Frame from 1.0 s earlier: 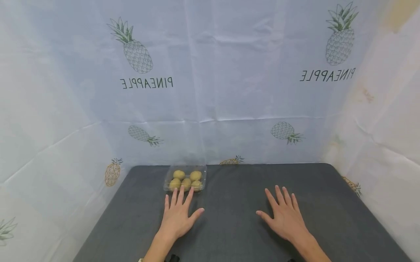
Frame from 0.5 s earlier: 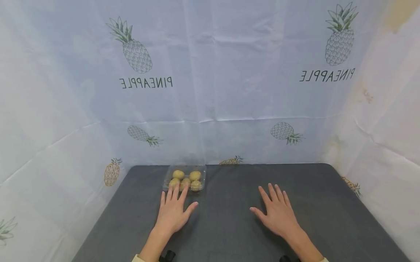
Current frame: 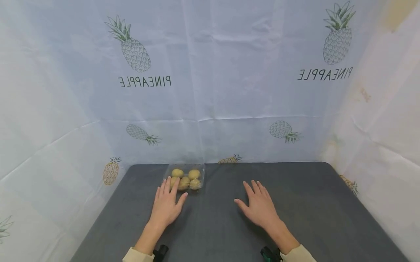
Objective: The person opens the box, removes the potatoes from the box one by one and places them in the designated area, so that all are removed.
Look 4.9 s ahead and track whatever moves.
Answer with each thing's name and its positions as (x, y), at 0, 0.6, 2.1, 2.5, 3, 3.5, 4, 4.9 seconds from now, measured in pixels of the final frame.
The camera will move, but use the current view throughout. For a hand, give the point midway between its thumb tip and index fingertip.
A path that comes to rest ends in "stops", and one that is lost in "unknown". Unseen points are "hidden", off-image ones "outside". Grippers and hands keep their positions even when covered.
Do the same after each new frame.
clear plastic clamshell box: (185, 178) (185, 178) (185, 178) (185, 177) (189, 178) (198, 178) (205, 179) (220, 180)
oblong yellow-brown potato: (184, 183) (184, 183) (184, 183) (185, 183) (189, 183) (197, 184) (205, 186) (220, 188)
large oval yellow potato: (194, 174) (194, 174) (194, 174) (195, 174) (198, 174) (206, 175) (214, 176) (228, 178)
small round yellow potato: (195, 184) (195, 184) (195, 184) (195, 184) (200, 184) (208, 185) (215, 187) (231, 188)
left hand: (181, 189) (173, 182) (170, 176) (170, 178) (174, 179) (183, 180) (191, 182) (205, 183)
right hand: (241, 194) (225, 188) (201, 179) (199, 180) (202, 180) (212, 181) (221, 182) (237, 184)

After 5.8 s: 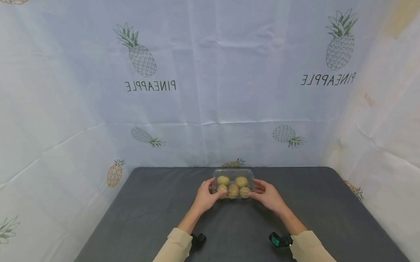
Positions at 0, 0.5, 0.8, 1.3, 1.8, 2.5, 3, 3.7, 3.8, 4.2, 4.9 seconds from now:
right hand: (253, 188) (254, 188) (249, 188) (246, 188) (247, 187) (247, 185) (247, 183) (251, 174) (252, 172) (256, 167) (256, 162)

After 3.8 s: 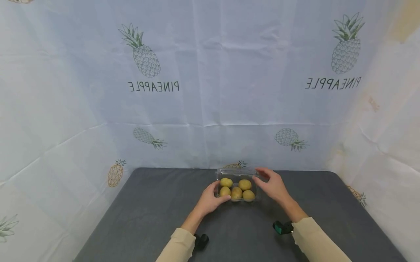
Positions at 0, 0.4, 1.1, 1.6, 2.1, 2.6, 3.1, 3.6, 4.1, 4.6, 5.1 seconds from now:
right hand: (255, 175) (258, 170) (258, 164) (258, 169) (258, 170) (248, 173) (239, 177) (237, 185) (234, 190) (233, 192) (232, 193)

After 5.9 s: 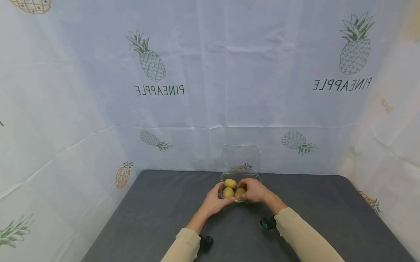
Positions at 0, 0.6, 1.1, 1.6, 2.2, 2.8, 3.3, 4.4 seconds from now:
oblong yellow-brown potato: (240, 193) (240, 192) (244, 189) (253, 183) (269, 183) (275, 185) stops
right hand: (239, 196) (239, 195) (243, 190) (252, 185) (269, 184) (277, 185) (276, 186) (276, 181)

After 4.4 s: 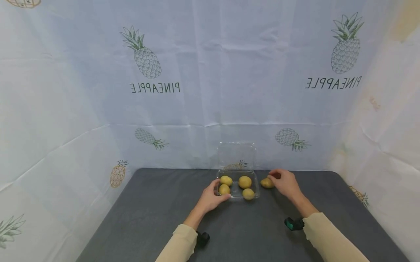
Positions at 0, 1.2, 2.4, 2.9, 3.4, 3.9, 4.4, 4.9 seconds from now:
large oval yellow potato: (245, 182) (245, 182) (241, 183) (241, 183) (244, 179) (251, 181) (263, 182) (278, 182)
right hand: (271, 177) (247, 180) (241, 185) (240, 185) (243, 181) (250, 183) (262, 183) (278, 183)

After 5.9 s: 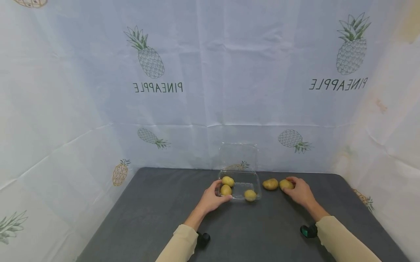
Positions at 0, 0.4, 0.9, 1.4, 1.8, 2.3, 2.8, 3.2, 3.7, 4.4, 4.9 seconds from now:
small round yellow potato: (250, 195) (250, 195) (250, 195) (250, 195) (250, 195) (250, 195) (250, 195) (249, 196) (247, 196) (250, 189) (252, 180)
right hand: (287, 186) (289, 187) (280, 184) (266, 187) (257, 190) (251, 192) (250, 193) (249, 194) (247, 196) (249, 190) (253, 181)

